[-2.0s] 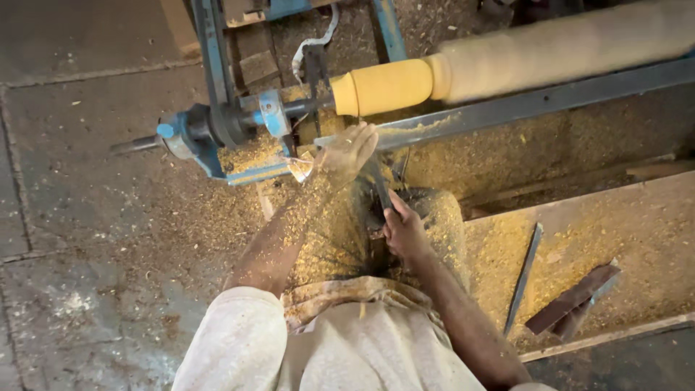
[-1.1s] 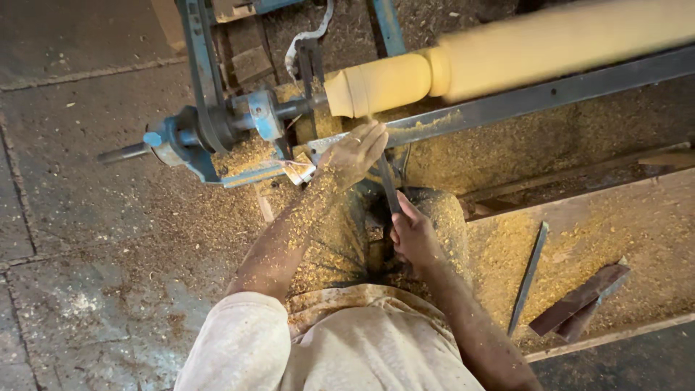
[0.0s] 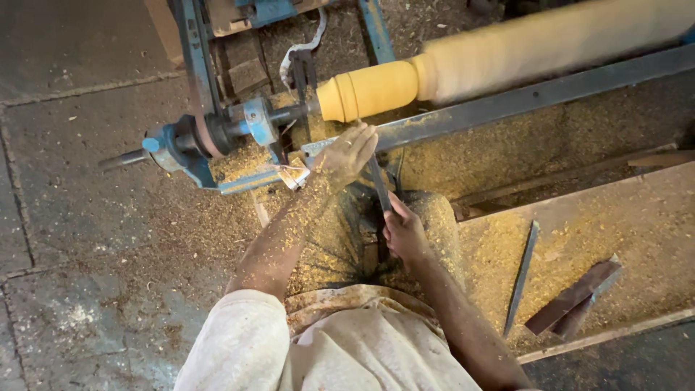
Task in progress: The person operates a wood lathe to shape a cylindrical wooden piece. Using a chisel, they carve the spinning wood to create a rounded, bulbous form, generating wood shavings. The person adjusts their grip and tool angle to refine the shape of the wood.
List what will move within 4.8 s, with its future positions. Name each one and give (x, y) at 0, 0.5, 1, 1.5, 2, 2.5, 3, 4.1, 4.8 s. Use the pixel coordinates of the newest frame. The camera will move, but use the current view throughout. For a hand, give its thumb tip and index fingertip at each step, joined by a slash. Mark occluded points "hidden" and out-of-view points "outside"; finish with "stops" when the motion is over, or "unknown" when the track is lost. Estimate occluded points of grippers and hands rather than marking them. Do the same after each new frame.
long flat steel chisel: (380, 188) (406, 187) (385, 188) (399, 182) (388, 191) (379, 214) (367, 230) (358, 256) (491, 235)
left hand: (364, 154)/(373, 136) (375, 151)/(384, 132) (371, 153)/(384, 133) (372, 149)/(380, 132) (372, 152)/(387, 132) (333, 201)/(351, 178) (307, 231)/(322, 201) (325, 239)/(318, 207) (485, 258)/(487, 260)
right hand: (385, 215)/(385, 194) (416, 208)/(411, 188) (386, 216)/(389, 195) (410, 208)/(404, 184) (390, 215)/(388, 200) (393, 235)/(393, 213) (393, 244)/(394, 222) (378, 279)/(375, 274) (546, 316)/(577, 301)

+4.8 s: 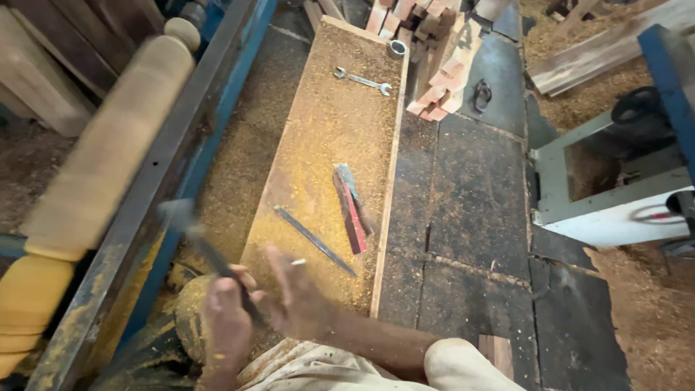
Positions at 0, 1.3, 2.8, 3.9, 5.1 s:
long flat steel chisel: (216, 264) (68, 372) (142, 304) (144, 308) (145, 312)
left hand: (230, 282)/(245, 275) (87, 358)/(87, 345) (103, 313)/(86, 294) (99, 313)/(81, 297) (95, 319)/(78, 297)
right hand: (249, 289)/(254, 255) (128, 383)/(127, 389) (167, 315)/(152, 296) (163, 320)/(150, 305) (172, 323)/(159, 307)

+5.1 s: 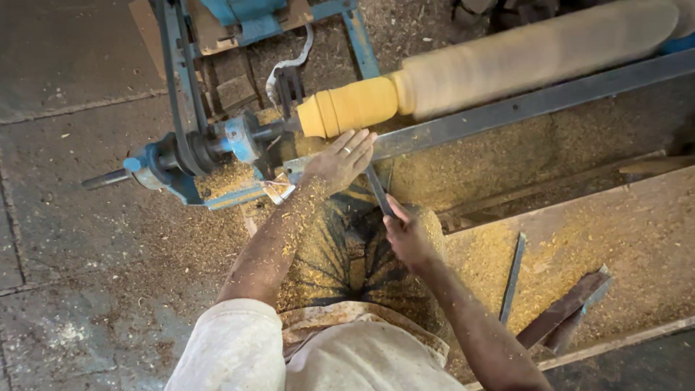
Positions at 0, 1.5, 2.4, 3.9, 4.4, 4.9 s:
long flat steel chisel: (380, 195) (374, 197) (352, 191) (386, 199) (391, 198) (396, 197)
right hand: (383, 220)/(383, 198) (371, 219)/(375, 199) (363, 214)/(361, 192) (386, 224)/(388, 203) (395, 222)/(394, 200) (404, 215)/(401, 193)

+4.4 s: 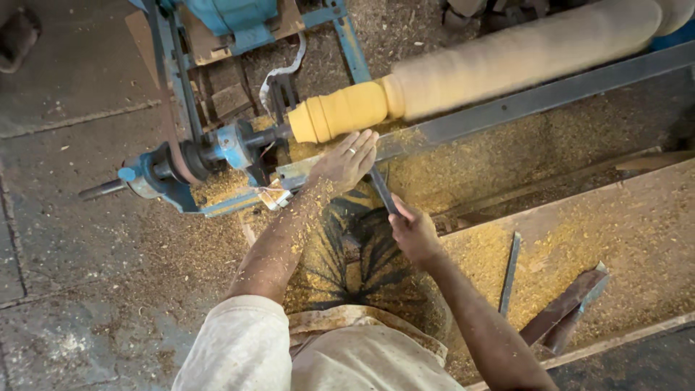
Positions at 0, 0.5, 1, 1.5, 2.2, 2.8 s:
long flat steel chisel: (386, 195) (390, 193) (375, 196) (386, 193) (393, 172) (317, 169)
left hand: (365, 166)/(370, 145) (365, 165)/(369, 144) (363, 166)/(373, 143) (364, 166)/(370, 144) (247, 159)/(236, 135) (167, 151)/(181, 129)
right hand: (390, 219)/(389, 198) (399, 212)/(396, 190) (374, 221)/(377, 199) (393, 215)/(391, 194) (404, 198)/(399, 188) (351, 215)/(343, 192)

